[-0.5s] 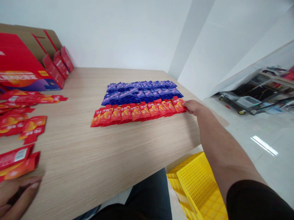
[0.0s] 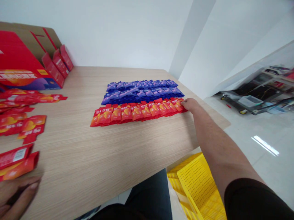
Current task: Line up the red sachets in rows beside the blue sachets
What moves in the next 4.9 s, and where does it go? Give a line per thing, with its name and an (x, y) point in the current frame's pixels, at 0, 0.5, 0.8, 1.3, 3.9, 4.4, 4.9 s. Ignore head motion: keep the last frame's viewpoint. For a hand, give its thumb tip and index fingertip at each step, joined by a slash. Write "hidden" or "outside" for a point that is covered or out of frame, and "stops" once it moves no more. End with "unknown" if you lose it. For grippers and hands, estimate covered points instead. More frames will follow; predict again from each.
red sachet: (11, 156) (11, 156) (11, 156) (17, 158) (185, 105) stops
red sachet: (17, 169) (17, 169) (17, 169) (17, 169) hidden hidden (39, 182)
right hand: (181, 104)/(182, 106) (171, 123)/(171, 124) (153, 143)/(155, 141) (151, 144)/(153, 143) (187, 105)/(190, 106) (189, 106)/(191, 107) unknown

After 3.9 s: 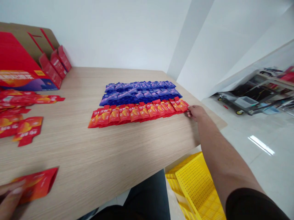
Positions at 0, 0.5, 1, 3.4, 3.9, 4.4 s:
red sachet: hidden hidden (34, 185) (186, 105) stops

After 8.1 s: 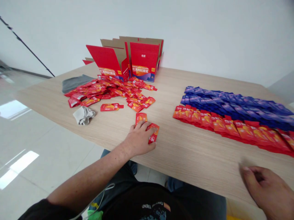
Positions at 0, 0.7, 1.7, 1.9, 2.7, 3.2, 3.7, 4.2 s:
red sachet: (153, 133) (168, 138) (176, 135) (172, 147) (166, 142) (196, 124) (197, 110) (182, 108)
red sachet: (142, 120) (154, 124) stops
left hand: (155, 142)/(156, 129) (148, 131)/(152, 120) (145, 131)/(148, 121) (149, 127)/(151, 125) (158, 134)/(155, 139) (143, 130)/(142, 132) (136, 126)/(133, 127) (136, 127)/(133, 127)
right hand: (240, 167)/(245, 173) (225, 165)/(227, 164) (188, 142)/(180, 137) (188, 150)/(177, 143) (169, 153)/(167, 154) (196, 132)/(200, 138) (200, 113)/(202, 116) (185, 110)/(186, 113)

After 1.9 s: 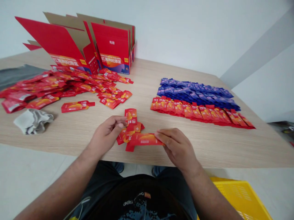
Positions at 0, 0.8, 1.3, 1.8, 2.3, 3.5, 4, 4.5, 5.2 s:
red sachet: (147, 139) (141, 136) (168, 114) (170, 101) (158, 100) (161, 99) (168, 103) stops
left hand: (124, 124)/(127, 121) (134, 130)/(131, 134) (118, 128)/(117, 130) (110, 125)/(107, 126) (110, 125)/(107, 127) (110, 125)/(107, 127) (111, 125)/(107, 126) (112, 125)/(110, 127) (122, 141)/(130, 132)
right hand: (162, 139)/(152, 135) (146, 146)/(145, 146) (170, 121)/(173, 125) (173, 103)/(175, 105) (161, 102)/(162, 105) (166, 101)/(166, 103) (170, 104)/(171, 106) (171, 110)/(173, 111) (138, 135)/(135, 135)

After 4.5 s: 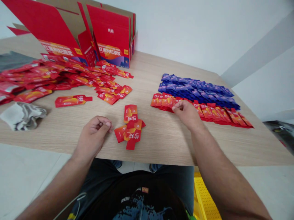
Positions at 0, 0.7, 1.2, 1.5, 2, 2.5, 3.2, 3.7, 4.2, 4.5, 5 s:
red sachet: (133, 136) (133, 133) (184, 100) (180, 101) (179, 102) (150, 120) (131, 132) (155, 136) (181, 101) (178, 101) (177, 103)
red sachet: (125, 132) (125, 132) (129, 131) stops
left hand: (111, 123)/(109, 124) (122, 139)/(130, 130) (123, 137)/(128, 129) (123, 137)/(128, 130) (123, 137)/(128, 131) (125, 131)/(127, 131) (132, 132)/(130, 144) (132, 136)/(131, 143) (115, 125)/(115, 132) (117, 127)/(117, 133) (118, 128)/(117, 133)
right hand: (172, 108)/(174, 109) (139, 133)/(135, 132) (189, 99)/(191, 105) (181, 98)/(185, 100) (180, 98)/(183, 100) (156, 125)/(154, 130) (134, 137)/(134, 131) (160, 132)/(159, 135) (182, 97)/(185, 99) (181, 100)/(180, 102) (182, 101)/(180, 103)

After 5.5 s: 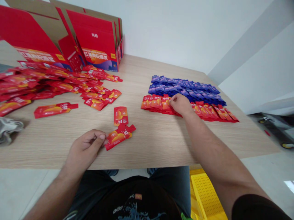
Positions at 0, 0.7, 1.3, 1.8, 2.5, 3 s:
red sachet: (119, 137) (119, 137) (119, 137) (119, 138) (122, 135) (112, 151)
left hand: (105, 135)/(105, 140) (105, 135)/(105, 140) (105, 135)/(105, 140) (108, 135)/(108, 140) (114, 149)/(120, 149) (110, 139)/(108, 145)
right hand: (171, 101)/(170, 102) (162, 110)/(162, 104) (161, 109)/(161, 105) (152, 118)/(151, 113) (127, 130)/(129, 132) (118, 143)/(120, 145)

